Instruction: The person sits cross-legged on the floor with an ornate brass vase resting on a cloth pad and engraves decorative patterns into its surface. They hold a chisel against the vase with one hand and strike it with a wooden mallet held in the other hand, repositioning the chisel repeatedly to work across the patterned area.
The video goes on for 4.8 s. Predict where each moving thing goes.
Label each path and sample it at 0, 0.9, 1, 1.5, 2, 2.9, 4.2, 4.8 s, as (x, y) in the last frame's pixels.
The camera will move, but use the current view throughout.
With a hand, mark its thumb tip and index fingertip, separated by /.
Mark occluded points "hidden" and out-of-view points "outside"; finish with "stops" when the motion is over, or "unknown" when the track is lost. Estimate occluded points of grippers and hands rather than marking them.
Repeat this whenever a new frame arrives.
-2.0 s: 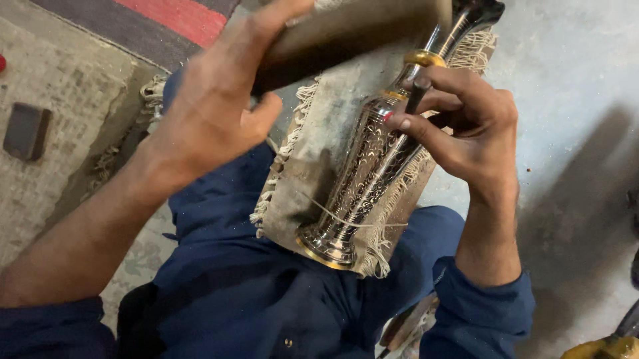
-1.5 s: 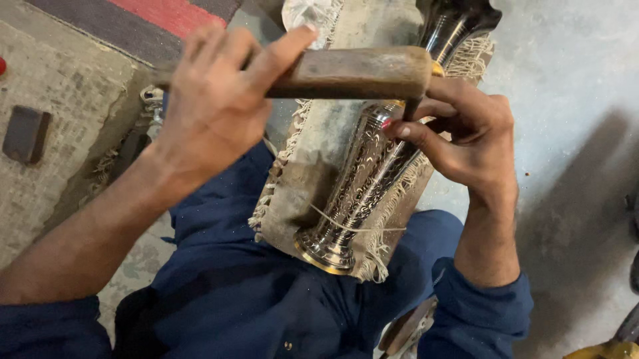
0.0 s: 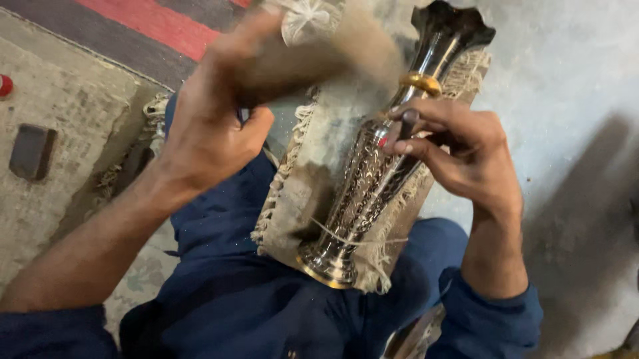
wooden mallet stick: (295, 65) (261, 90) (277, 109) (251, 145) (251, 145) (251, 145) outside (424, 63)
small metal chisel: (405, 130) (510, 138) (454, 156) (441, 160) (383, 286) (472, 206) (433, 166) (433, 165)
left hand: (255, 90)/(303, 47) (240, 132)/(248, 81) (251, 146)/(261, 111) (304, 212)/(314, 196) (338, 303)/(358, 301) (304, 292)/(321, 285) (346, 7)/outside (385, 29)/(451, 13)
right hand: (403, 140)/(403, 109) (497, 126)/(512, 111) (464, 142)/(476, 138) (407, 154)/(448, 142) (377, 270)/(399, 264) (467, 207)/(480, 194) (418, 158)/(454, 163) (416, 158)/(460, 165)

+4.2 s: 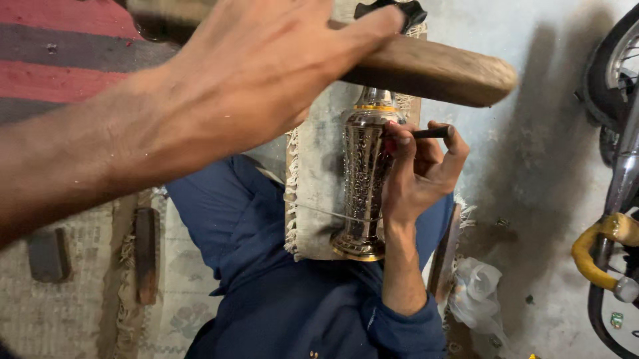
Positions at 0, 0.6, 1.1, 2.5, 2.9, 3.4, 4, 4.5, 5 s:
wooden mallet stick: (344, 52) (403, 73) hidden hidden (416, 63) (340, 87) (343, 95) (337, 90) (359, 81)
small metal chisel: (421, 134) (421, 133) (412, 133) (428, 130) (426, 130) (412, 137) stops
left hand: (333, 53)/(397, 7) (362, 55)/(409, 32) unknown
right hand: (408, 131)/(437, 125) (406, 132)/(441, 125) (405, 131)/(438, 119) (414, 129)/(439, 122) (414, 130)/(437, 121) (400, 136)/(429, 126) (396, 134)/(430, 126) stops

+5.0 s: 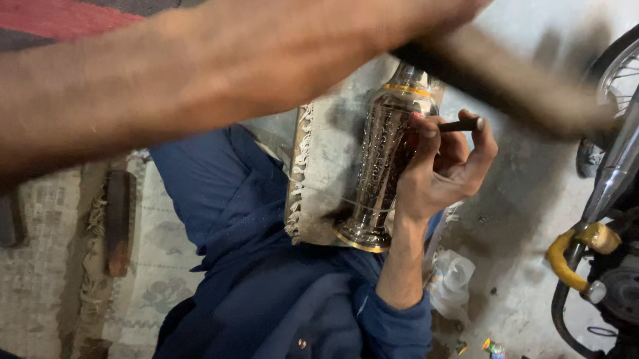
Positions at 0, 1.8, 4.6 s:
wooden mallet stick: (449, 55) (423, 66) (424, 69)
small metal chisel: (449, 127) (467, 135) (434, 131)
left hand: (374, 2)/outside (343, 98)/(382, 38) (311, 52)/(349, 41)
right hand: (436, 124)/(473, 117) (451, 132)/(483, 119) (421, 132)/(454, 118)

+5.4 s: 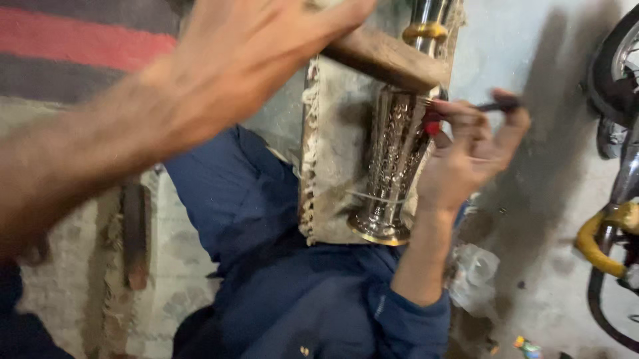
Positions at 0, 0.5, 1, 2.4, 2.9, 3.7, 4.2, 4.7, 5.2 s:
wooden mallet stick: (334, 42) (296, 152) (286, 158) (503, 6) (429, 26) (443, 6) (433, 6) (444, 1) (378, 23)
small metal chisel: (479, 108) (522, 117) (484, 72) (469, 73) (466, 77) (465, 78) (470, 77) (471, 72) (490, 72)
left hand: (315, 23)/(352, 1) (294, 168)/(301, 110) (367, 233)/(420, 224) (401, 61)/outside (368, 33)/outside (385, 17)/outside (373, 15)/outside (388, 1)/outside (355, 86)/(381, 4)
right hand: (470, 111)/(497, 99) (511, 119)/(535, 100) (473, 86)/(490, 46) (453, 87)/(478, 58) (451, 89)/(475, 54) (454, 92)/(468, 58) (458, 93)/(481, 53) (458, 84)/(479, 53) (478, 79)/(492, 50)

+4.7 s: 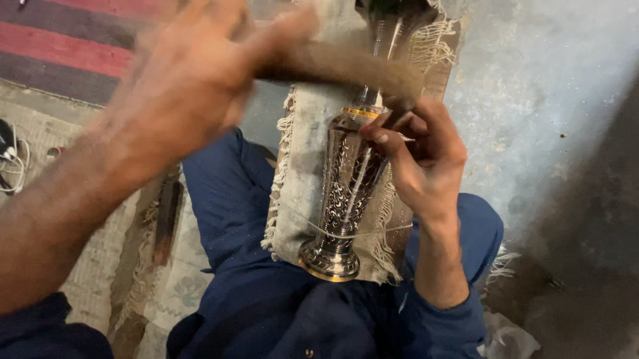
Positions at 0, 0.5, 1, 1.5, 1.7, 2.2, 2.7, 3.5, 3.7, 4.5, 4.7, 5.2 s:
wooden mallet stick: (280, 60) (244, 76) (301, 86) (268, 71) (292, 72) (264, 74) (257, 58) (306, 52) (279, 56) (222, 102) (257, 88) (253, 86)
small metal chisel: (392, 118) (413, 119) (389, 129) (390, 129) (387, 130) (385, 134) (385, 133) (391, 128) (383, 130) (373, 136) stops
left hand: (253, 59)/(283, 9) (255, 126)/(255, 60) (270, 134)/(277, 81) (243, 90)/(275, 46) (243, 87)/(271, 53) (246, 72)/(274, 39) (246, 76)/(265, 47) (244, 73)/(261, 37) (246, 48)/(277, 31) (268, 157)/(258, 111) (255, 141)/(255, 91) (236, 97)/(255, 50)
right hand: (383, 129)/(396, 100) (397, 126)/(417, 98) (377, 138)/(396, 109) (376, 140)/(397, 113) (373, 139)/(394, 116) (375, 142)/(392, 117) (373, 144)/(385, 120) (377, 137)/(398, 109) (372, 139)/(391, 112) (364, 143)/(378, 115) (364, 143)/(381, 121) (363, 142)/(379, 115)

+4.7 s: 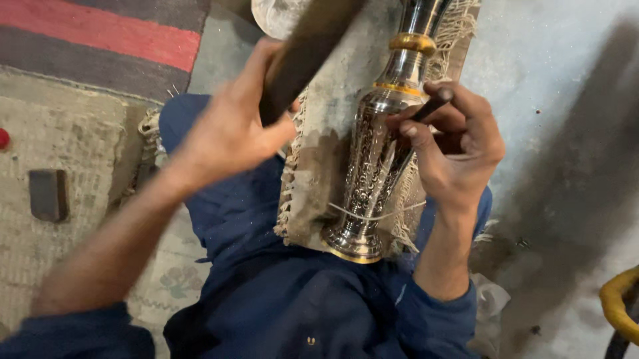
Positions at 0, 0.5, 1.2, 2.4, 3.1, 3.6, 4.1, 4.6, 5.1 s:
wooden mallet stick: (305, 55) (346, 49) (350, 49) (358, 8) (275, 59) (280, 84) (309, 53) (286, 72) (307, 58)
small metal chisel: (424, 110) (424, 110) (424, 111) (420, 112) (463, 94) (403, 114) stops
left hand: (289, 117)/(295, 58) (288, 64)/(341, 7) (305, 64)/outside (285, 37)/outside (266, 73)/(313, 15) (295, 145)/(289, 93) (268, 95)/(295, 34) (267, 85)/(275, 28) (264, 77)/(285, 34)
right hand: (410, 119)/(436, 95) (410, 117)/(436, 89) (409, 119)/(430, 90) (411, 125)/(424, 98) (441, 107)/(464, 74) (394, 126)/(405, 90) (396, 126)/(413, 98) (393, 126)/(407, 95) (396, 127)/(405, 96)

